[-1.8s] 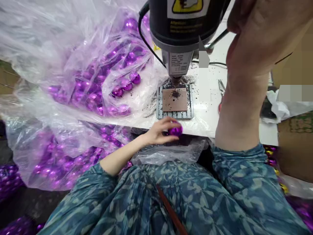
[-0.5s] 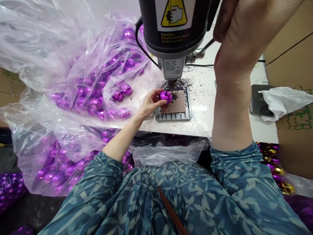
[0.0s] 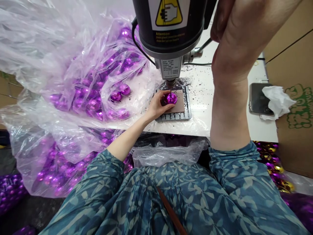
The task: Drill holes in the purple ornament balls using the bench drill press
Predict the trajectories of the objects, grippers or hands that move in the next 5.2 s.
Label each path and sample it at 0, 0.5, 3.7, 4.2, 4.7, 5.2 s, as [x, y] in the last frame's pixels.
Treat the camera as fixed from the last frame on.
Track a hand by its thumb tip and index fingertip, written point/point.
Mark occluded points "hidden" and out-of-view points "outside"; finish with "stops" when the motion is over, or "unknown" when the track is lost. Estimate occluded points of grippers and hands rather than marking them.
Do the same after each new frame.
purple ornament ball: [125, 89] [125, 89] [169, 96] [172, 98] stops

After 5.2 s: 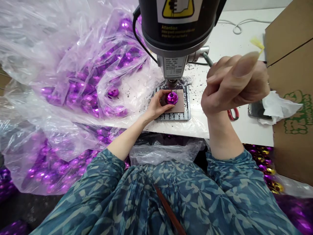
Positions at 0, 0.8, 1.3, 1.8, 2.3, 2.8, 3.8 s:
drill press feed lever: [208, 59] [212, 47] [211, 46] [210, 44] [211, 46] [211, 48] [211, 53]
purple ornament ball: [113, 93] [113, 93] [113, 93] [128, 85] [153, 92] [165, 95] [172, 98]
left hand: [177, 106]/[170, 93] [175, 104]/[167, 92] [160, 124]/[165, 119] [132, 89]/[131, 81] [151, 87]/[151, 86] [167, 97]/[161, 90] [175, 106]/[170, 92]

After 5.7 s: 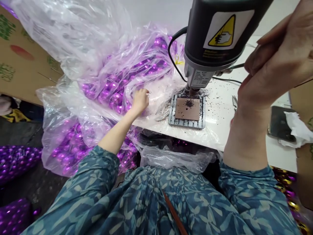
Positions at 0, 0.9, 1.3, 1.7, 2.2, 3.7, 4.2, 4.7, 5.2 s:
drill press feed lever: [237, 67] [239, 69] [241, 71] [239, 72] [237, 72] hidden [242, 60] [246, 58] [245, 60]
purple ornament ball: hidden [170, 96] [182, 104] [186, 105] [188, 106] [184, 113] hidden hidden hidden
left hand: [146, 97]/[150, 94] [170, 92]/[171, 94] [183, 103]/[181, 99] [189, 109]/[186, 100] [189, 113]/[187, 100] [187, 120]/[188, 111] [158, 92]/[164, 91] unknown
right hand: outside/[257, 41] outside/[251, 42] outside/[250, 46] unknown

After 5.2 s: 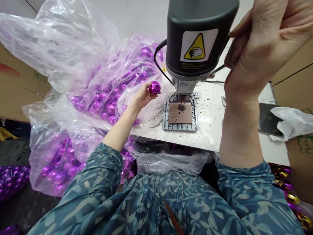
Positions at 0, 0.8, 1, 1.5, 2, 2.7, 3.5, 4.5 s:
drill press feed lever: [220, 69] [219, 74] [219, 75] [219, 78] [215, 83] [215, 86] [217, 73] [219, 77]
purple ornament ball: [155, 87] [179, 108] [180, 109] [182, 111] [182, 111] [183, 111] [167, 151] hidden
purple ornament ball: hidden [149, 106] [149, 106] [149, 106] [149, 106] [149, 106] [145, 103] [176, 108]
left hand: [153, 81]/[156, 87] [178, 112]/[175, 104] [180, 114]/[176, 104] [183, 117]/[179, 105] [183, 117]/[178, 105] [184, 117]/[179, 105] [146, 100]/[146, 97] [175, 111]/[172, 100]

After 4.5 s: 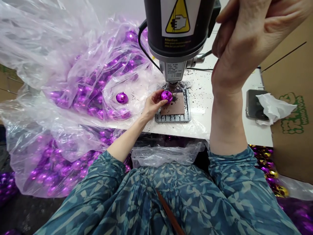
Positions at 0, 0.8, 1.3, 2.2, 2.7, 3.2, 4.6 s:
drill press feed lever: [207, 54] [208, 55] [206, 62] [204, 67] [205, 60] [206, 52] [210, 56]
purple ornament ball: [166, 97] [174, 100] [174, 100] [173, 100] [174, 137] hidden hidden
purple ornament ball: [122, 98] [122, 98] [122, 98] [122, 98] [122, 98] [125, 93] [174, 100]
left hand: [167, 101]/[164, 90] [176, 108]/[171, 95] [176, 108]/[171, 95] [176, 108]/[171, 96] [176, 143]/[180, 132] [130, 97]/[128, 89] [176, 106]/[171, 95]

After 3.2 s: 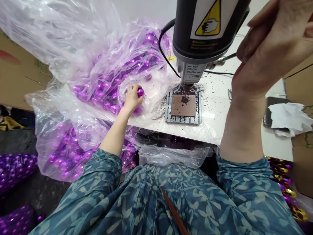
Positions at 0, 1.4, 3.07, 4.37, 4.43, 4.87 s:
drill press feed lever: [231, 56] [237, 61] hidden hidden [232, 57] [235, 58]
purple ornament ball: [140, 92] [187, 102] [186, 133] hidden hidden hidden
purple ornament ball: hidden hidden hidden [135, 100] [138, 97] [165, 97]
left hand: [142, 96]/[141, 89] [188, 109]/[183, 97] [188, 139]/[189, 125] [136, 103]/[137, 98] [139, 100]/[141, 95] [160, 93]/[165, 87]

